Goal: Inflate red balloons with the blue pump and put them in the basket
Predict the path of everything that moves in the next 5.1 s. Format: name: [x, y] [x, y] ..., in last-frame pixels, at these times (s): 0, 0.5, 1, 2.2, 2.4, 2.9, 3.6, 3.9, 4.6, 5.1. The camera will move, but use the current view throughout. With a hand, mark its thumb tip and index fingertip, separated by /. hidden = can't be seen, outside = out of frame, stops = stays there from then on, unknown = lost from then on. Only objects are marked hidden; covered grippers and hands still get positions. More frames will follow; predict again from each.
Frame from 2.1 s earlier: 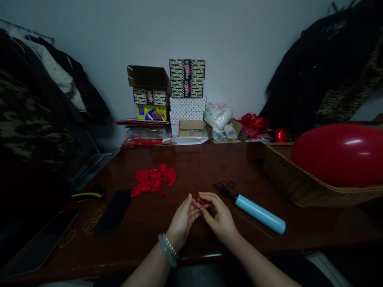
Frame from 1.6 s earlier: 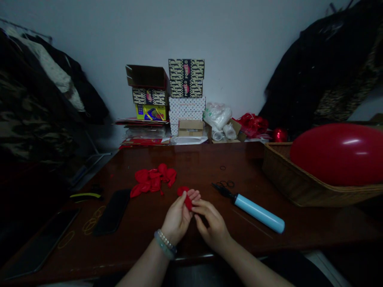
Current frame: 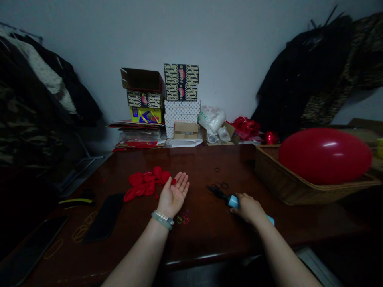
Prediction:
red balloon: [172, 183] [173, 187] hidden hidden [156, 200] [147, 198] [135, 194] [137, 192] [142, 184] [131, 187]
blue hand pump: [244, 206] [211, 203] [210, 204] [202, 209] [199, 209] [198, 211] [207, 202] [206, 204] [199, 205] [206, 199]
left hand: [172, 178]/[178, 174] [174, 180]/[178, 175] [174, 181]/[179, 178] [169, 179]/[176, 195] [165, 178]/[172, 194] [165, 176]/[172, 191] [148, 179]/[154, 190] unknown
right hand: [234, 209]/[235, 195] [206, 208]/[206, 193] [204, 208]/[205, 193] [198, 217]/[199, 196] [194, 218]/[197, 196] [192, 221]/[194, 204] [201, 207]/[204, 192] [199, 209]/[201, 194] [192, 212]/[194, 195] [202, 205]/[202, 191]

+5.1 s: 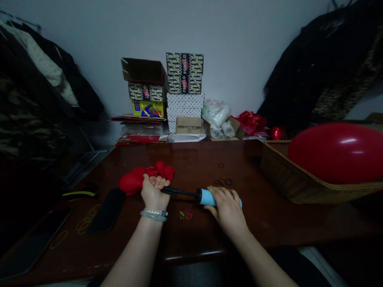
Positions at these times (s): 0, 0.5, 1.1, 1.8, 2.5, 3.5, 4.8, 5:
red balloon: [130, 183] [141, 184] [143, 182] [132, 184] [144, 184] [129, 184] [133, 181] [124, 184]
left hand: [147, 172]/[153, 185] [158, 175]/[162, 190] [164, 174]/[168, 190] [151, 173]/[153, 185] [167, 175]/[171, 191] [147, 172]/[152, 186] [154, 172]/[159, 186] [147, 172]/[150, 185]
right hand: [207, 204]/[208, 188] [209, 204]/[210, 188] [199, 209]/[202, 192] [213, 204]/[213, 187] [203, 209]/[206, 193] [211, 205]/[212, 188] [203, 206]/[206, 189] [209, 203]/[210, 187]

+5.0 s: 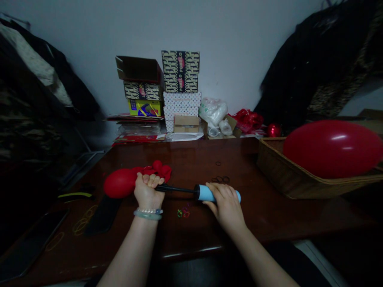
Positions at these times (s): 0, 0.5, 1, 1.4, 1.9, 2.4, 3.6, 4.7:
red balloon: [120, 183] [127, 184] [143, 180] [139, 174] [129, 176] [144, 175] [135, 178] [117, 182]
blue hand pump: [210, 194] [213, 196] [205, 204] [201, 208] [212, 204] [206, 205] [201, 202] [211, 194]
left hand: [143, 171]/[146, 184] [149, 174]/[151, 188] [166, 172]/[167, 188] [161, 168]/[159, 182] [150, 168]/[150, 182] [167, 170]/[169, 187] [159, 169]/[160, 185] [143, 170]/[146, 184]
right hand: [205, 200]/[207, 184] [207, 202]/[209, 186] [198, 210]/[201, 192] [194, 218]/[197, 198] [206, 212]/[206, 193] [199, 211]/[202, 193] [201, 209]/[203, 194] [213, 201]/[213, 186]

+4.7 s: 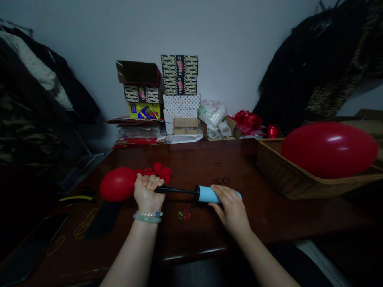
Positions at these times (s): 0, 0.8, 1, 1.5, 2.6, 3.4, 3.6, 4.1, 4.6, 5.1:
red balloon: [118, 184] [125, 182] [117, 186] [123, 188] [109, 187] [126, 185] [130, 184] [114, 184] [113, 186] [132, 182]
blue hand pump: [210, 195] [201, 197] [205, 194] [209, 194] [208, 194] [205, 202] [204, 202] [205, 197] [209, 197] [204, 201]
left hand: [144, 172]/[146, 186] [151, 172]/[154, 186] [141, 172]/[143, 185] [146, 175]/[148, 188] [136, 173]/[140, 188] [155, 175]/[158, 191] [160, 174]/[162, 191] [143, 173]/[146, 188] [142, 173]/[145, 188] [159, 174]/[162, 190]
right hand: [212, 202]/[212, 187] [203, 206]/[203, 190] [207, 203]/[206, 187] [212, 201]/[210, 187] [210, 202]/[208, 186] [204, 210]/[205, 193] [204, 211]/[204, 193] [207, 206]/[206, 188] [211, 205]/[210, 188] [204, 209]/[204, 191]

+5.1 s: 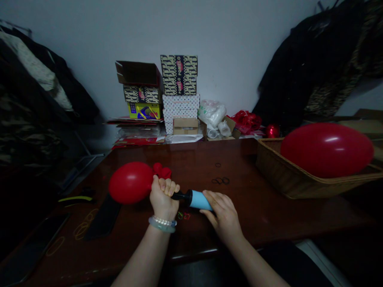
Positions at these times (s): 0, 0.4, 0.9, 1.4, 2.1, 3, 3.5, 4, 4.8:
red balloon: [131, 183] [115, 185] [106, 186] [129, 186] [109, 189] [129, 184] [111, 187] [107, 188] [126, 184]
left hand: [158, 174]/[162, 190] [144, 173]/[148, 189] [135, 173]/[138, 188] [157, 174]/[159, 190] [138, 173]/[140, 187] [159, 175]/[161, 191] [142, 172]/[145, 187] [137, 174]/[140, 189] [156, 173]/[159, 190]
right hand: [204, 209]/[203, 191] [205, 206]/[204, 189] [211, 203]/[210, 187] [202, 209]/[202, 192] [207, 204]/[206, 187] [202, 209]/[203, 193] [206, 205]/[206, 188] [210, 204]/[209, 188] [201, 209]/[201, 191]

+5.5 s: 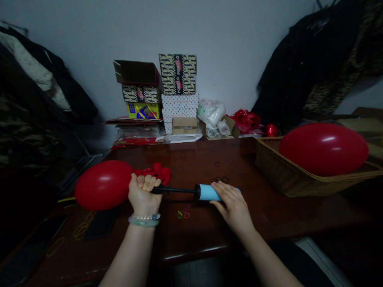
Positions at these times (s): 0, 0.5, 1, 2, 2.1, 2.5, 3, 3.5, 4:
red balloon: [105, 185] [118, 184] [123, 185] [105, 187] [109, 185] [120, 181] [104, 179] [97, 185] [121, 182]
blue hand pump: [211, 193] [206, 196] [201, 199] [207, 196] [206, 197] [201, 200] [203, 198] [209, 194] [203, 200]
left hand: [136, 172]/[140, 188] [148, 173]/[152, 189] [154, 172]/[158, 189] [138, 172]/[142, 188] [142, 172]/[146, 189] [156, 172]/[159, 190] [142, 170]/[146, 188] [133, 173]/[136, 190] [154, 174]/[157, 190]
right hand: [214, 200]/[212, 184] [208, 204]/[207, 187] [202, 208]/[202, 190] [209, 203]/[208, 187] [207, 205]/[207, 188] [202, 208]/[202, 191] [203, 207]/[203, 189] [211, 202]/[210, 186] [203, 209]/[204, 192]

